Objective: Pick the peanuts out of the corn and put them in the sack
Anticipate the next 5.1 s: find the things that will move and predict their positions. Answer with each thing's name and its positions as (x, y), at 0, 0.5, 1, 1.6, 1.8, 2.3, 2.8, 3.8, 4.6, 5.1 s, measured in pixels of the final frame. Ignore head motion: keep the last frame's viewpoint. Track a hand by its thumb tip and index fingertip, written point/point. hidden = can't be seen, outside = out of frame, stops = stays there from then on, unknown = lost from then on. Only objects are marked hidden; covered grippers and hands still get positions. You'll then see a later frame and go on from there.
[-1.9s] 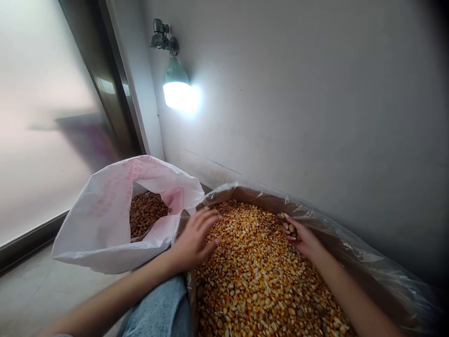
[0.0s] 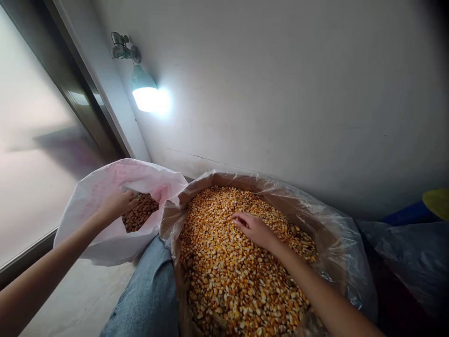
left hand: (142, 198)/(137, 199) (193, 239)/(189, 236) (169, 204)/(165, 206) (179, 211)/(181, 205) (190, 218)/(194, 214) (157, 202)/(159, 197) (193, 207)/(194, 208) (186, 232)/(187, 232) (178, 225)/(182, 222) (188, 233)/(188, 229)
right hand: (236, 221)/(231, 218) (238, 221)/(231, 219) (237, 222)/(231, 222) (237, 224)/(233, 226) (235, 225)/(232, 227) (234, 226)/(231, 229) stops

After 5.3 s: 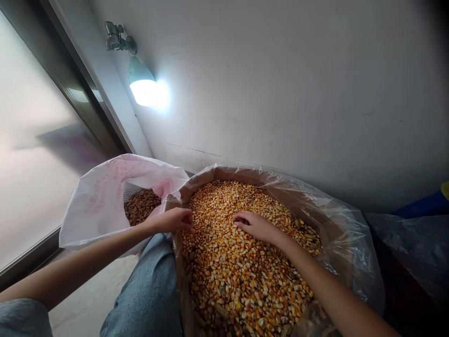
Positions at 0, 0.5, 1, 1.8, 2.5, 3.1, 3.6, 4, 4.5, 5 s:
left hand: (195, 227)/(189, 222) (184, 221)/(184, 217) (173, 204)/(167, 207) (190, 234)/(189, 235) (193, 251)/(192, 247) unknown

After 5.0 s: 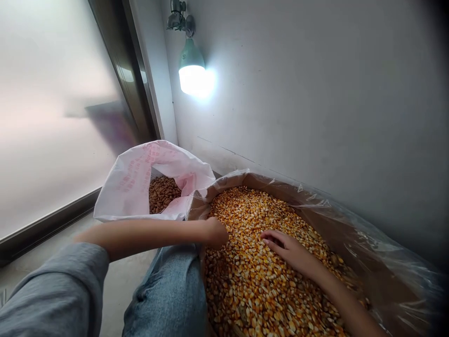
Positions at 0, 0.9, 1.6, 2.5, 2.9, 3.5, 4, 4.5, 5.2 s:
handful of corn kernels: hidden hidden hidden hidden hidden (273, 225) (278, 217) (285, 221) (291, 225)
left hand: (218, 239)/(216, 240) (207, 200)/(198, 203) (193, 221)/(198, 215) (236, 205)/(236, 191) (257, 193)/(252, 191) (267, 198)/(269, 202) (271, 193)/(284, 196) (276, 196)/(289, 201) (285, 201)/(281, 214)
right hand: (265, 239)/(260, 238) (265, 238)/(260, 238) (263, 236)/(261, 237) (301, 223)/(295, 222) (317, 234)/(314, 235) (302, 222)/(288, 220) (307, 214)/(286, 206) (317, 218)/(305, 212) (313, 216)/(307, 216)

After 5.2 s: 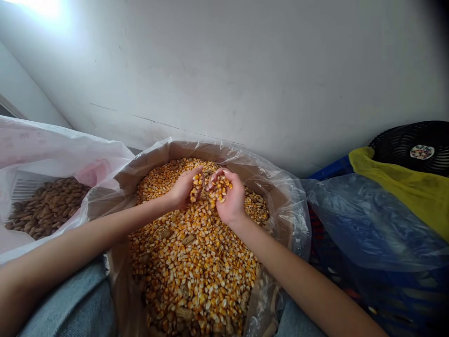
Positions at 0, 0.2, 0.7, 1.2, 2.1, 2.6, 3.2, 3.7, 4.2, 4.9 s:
handful of corn kernels: (210, 188) (212, 187) (196, 184) hidden hidden hidden hidden hidden hidden hidden
handful of peanuts: hidden hidden hidden hidden hidden hidden (186, 176) (187, 171) (193, 167) (171, 162)
left hand: (203, 166)/(201, 181) (204, 166)/(201, 183) (205, 167)/(200, 186) (197, 162)/(208, 168) (206, 192)/(211, 189) (204, 186)/(203, 185) (191, 169)/(190, 173) (193, 162)/(194, 171) (201, 168)/(196, 167) (175, 148)/(176, 156)
right hand: (225, 173)/(220, 175) (232, 168)/(220, 177) (234, 164)/(234, 193) (237, 165)/(212, 172) (225, 190)/(224, 189) (222, 200)/(221, 197) (216, 185)/(219, 186) (227, 169)/(226, 173) (217, 164)/(219, 170) (205, 190)/(207, 190)

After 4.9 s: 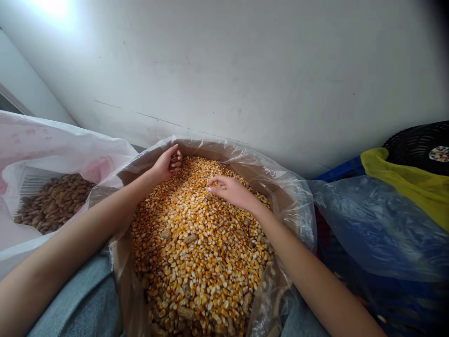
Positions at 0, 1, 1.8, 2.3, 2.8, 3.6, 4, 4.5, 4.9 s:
handful of peanuts: (174, 160) (172, 161) (169, 174) (167, 183) (184, 163) (172, 159) hidden hidden hidden
handful of peanuts: hidden hidden (235, 174) (244, 171) (247, 172) (250, 173) stops
left hand: (178, 146)/(180, 154) (176, 150)/(174, 153) (198, 245)/(185, 241) (175, 171)/(170, 182) (187, 166)/(183, 161) (174, 148)/(178, 150) (184, 161)/(181, 165) (185, 169)/(185, 160) (188, 163)/(187, 163)
right hand: (209, 189)/(210, 189) (209, 187)/(206, 186) (233, 165)/(229, 164) (246, 155)/(243, 165) (237, 198)/(238, 195) (249, 163)/(248, 162) (246, 182)/(244, 183) (250, 193)/(248, 191) (249, 163)/(245, 167)

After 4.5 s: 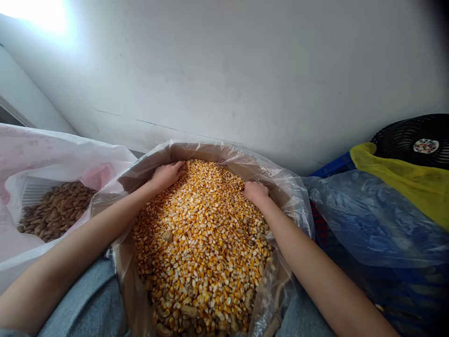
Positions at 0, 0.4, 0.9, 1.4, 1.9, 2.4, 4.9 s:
handful of peanuts: (247, 173) (247, 173) (251, 175) (249, 179) (247, 183) (251, 175) hidden
left hand: (184, 172)/(184, 163) (186, 166)/(186, 166) (175, 149)/(177, 155) (179, 167)/(177, 165) (178, 159)/(180, 163) (178, 171)/(175, 172) (152, 262)/(148, 264)
right hand: (248, 192)/(246, 190) (245, 163)/(241, 167) (250, 162)/(247, 165) unknown

